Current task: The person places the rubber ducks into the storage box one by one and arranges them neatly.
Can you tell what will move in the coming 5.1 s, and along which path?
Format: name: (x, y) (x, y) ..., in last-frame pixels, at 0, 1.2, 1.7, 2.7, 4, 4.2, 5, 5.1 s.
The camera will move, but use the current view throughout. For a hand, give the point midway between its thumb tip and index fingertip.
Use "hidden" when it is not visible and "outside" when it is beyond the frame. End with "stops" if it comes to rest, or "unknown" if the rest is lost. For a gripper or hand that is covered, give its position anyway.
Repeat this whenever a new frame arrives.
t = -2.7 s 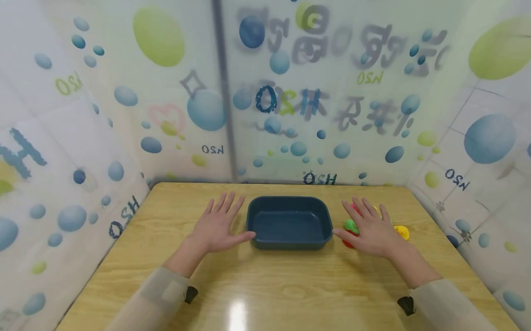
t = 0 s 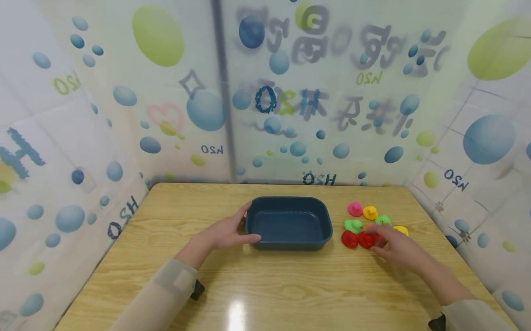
red rubber duck: (367, 240) (352, 223) (322, 211) (280, 212) (263, 216) stops
right hand: (363, 243) (348, 226) (318, 212) (275, 213) (258, 216) (259, 215) (286, 216) (291, 217)

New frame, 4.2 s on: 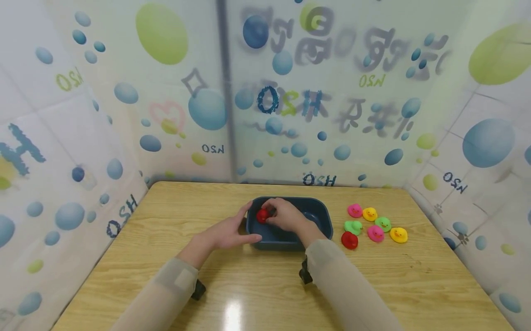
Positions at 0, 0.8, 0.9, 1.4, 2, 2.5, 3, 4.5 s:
right hand: (260, 215) (287, 216) (292, 218) (309, 222) (337, 232) (347, 242) (346, 245) (343, 252)

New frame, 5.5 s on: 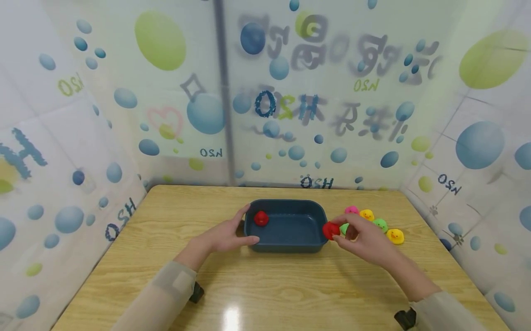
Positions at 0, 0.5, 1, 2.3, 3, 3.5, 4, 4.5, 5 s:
red rubber duck: (331, 231) (320, 226) (307, 224) (284, 220) (276, 218) stops
right hand: (329, 233) (315, 228) (303, 226) (279, 220) (271, 218) (270, 218) (277, 218) (298, 218) (318, 223)

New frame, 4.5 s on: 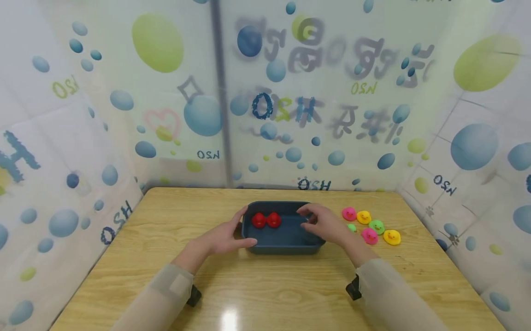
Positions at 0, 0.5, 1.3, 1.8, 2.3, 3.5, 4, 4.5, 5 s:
yellow rubber duck: (392, 237) (392, 237) (392, 237) (392, 237) (392, 237) (389, 248) (387, 255) (377, 251) (346, 224)
right hand: (295, 220) (316, 225) (357, 238) (382, 237) (386, 237) (385, 248) (382, 255) (373, 251) (344, 226)

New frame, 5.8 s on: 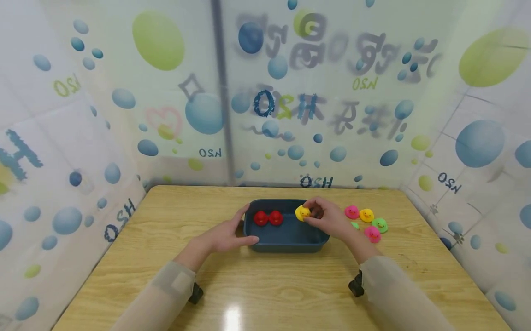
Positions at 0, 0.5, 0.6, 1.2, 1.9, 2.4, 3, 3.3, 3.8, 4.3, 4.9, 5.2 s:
yellow rubber duck: (303, 213) (294, 214) (293, 213) (293, 216) stops
right hand: (300, 215) (290, 215) (289, 214) (288, 217) (287, 218) (287, 217) (286, 218) (285, 217) (293, 207) (328, 210) (365, 228) (371, 235)

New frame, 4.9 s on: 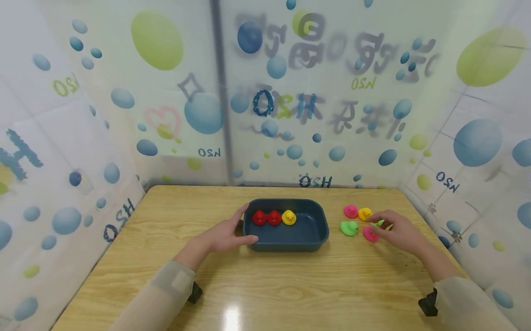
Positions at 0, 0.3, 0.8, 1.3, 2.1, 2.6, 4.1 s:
pink rubber duck: (371, 234) (371, 234) (371, 233) (371, 233) (371, 234) (365, 227) (305, 214)
right hand: (364, 227) (370, 234) (370, 237) (368, 236) (367, 238) (362, 229) (301, 213)

